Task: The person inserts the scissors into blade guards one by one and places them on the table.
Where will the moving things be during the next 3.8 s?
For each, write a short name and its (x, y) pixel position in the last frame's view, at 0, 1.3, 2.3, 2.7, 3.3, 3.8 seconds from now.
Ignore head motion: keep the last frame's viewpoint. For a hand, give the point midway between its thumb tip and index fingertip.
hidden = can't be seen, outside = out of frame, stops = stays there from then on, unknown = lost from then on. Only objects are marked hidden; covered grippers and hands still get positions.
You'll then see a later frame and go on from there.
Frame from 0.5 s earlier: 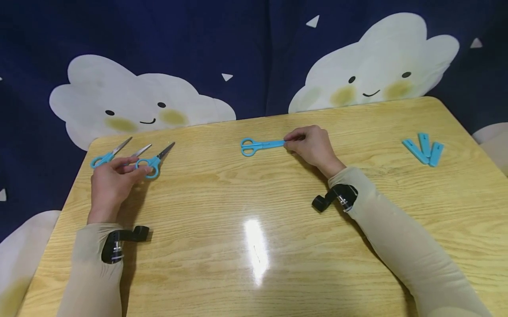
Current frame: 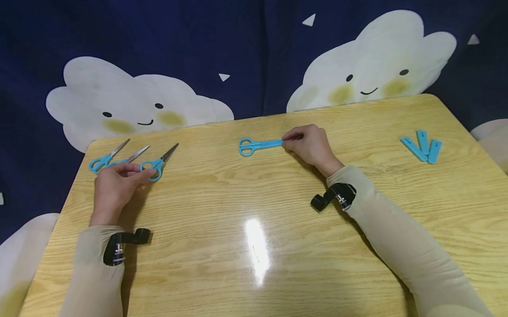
blue-handled scissors: (160, 163) (164, 160) (170, 160) (173, 160) (180, 161) (186, 161)
left hand: (151, 171) (154, 162) (159, 161) (161, 160) (168, 160) (172, 159)

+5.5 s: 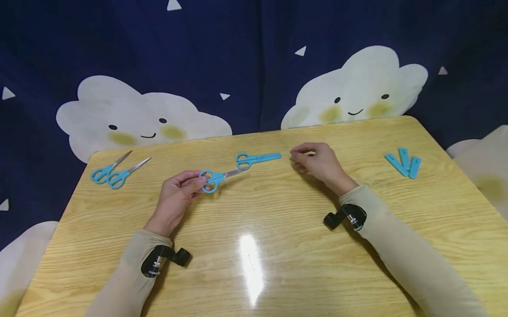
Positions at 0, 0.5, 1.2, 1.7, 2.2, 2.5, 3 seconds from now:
blue-handled scissors: (220, 178) (224, 177) (235, 180) (244, 180) (251, 180) (254, 179) (256, 175)
left hand: (207, 176) (212, 176) (223, 176) (231, 177) (237, 177) (242, 175) (243, 172)
right hand: (293, 153) (307, 157) (322, 154) (330, 150) (347, 142) (357, 138) (377, 133)

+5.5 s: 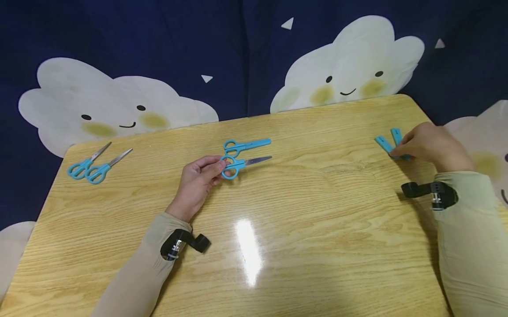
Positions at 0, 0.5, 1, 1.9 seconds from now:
blue plastic blade guard: (386, 146) (383, 146) (381, 145) (378, 129)
right hand: (397, 153) (392, 157) (390, 156) (387, 126)

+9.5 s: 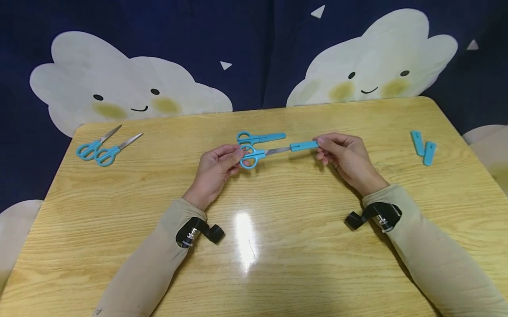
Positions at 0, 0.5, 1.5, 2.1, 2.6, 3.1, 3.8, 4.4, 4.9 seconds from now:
blue plastic blade guard: (304, 145) (300, 148) (290, 149) (287, 150) (286, 151) (286, 152) (284, 153) stops
right hand: (319, 140) (315, 142) (304, 143) (301, 144) (301, 145) (299, 147) (298, 149) stops

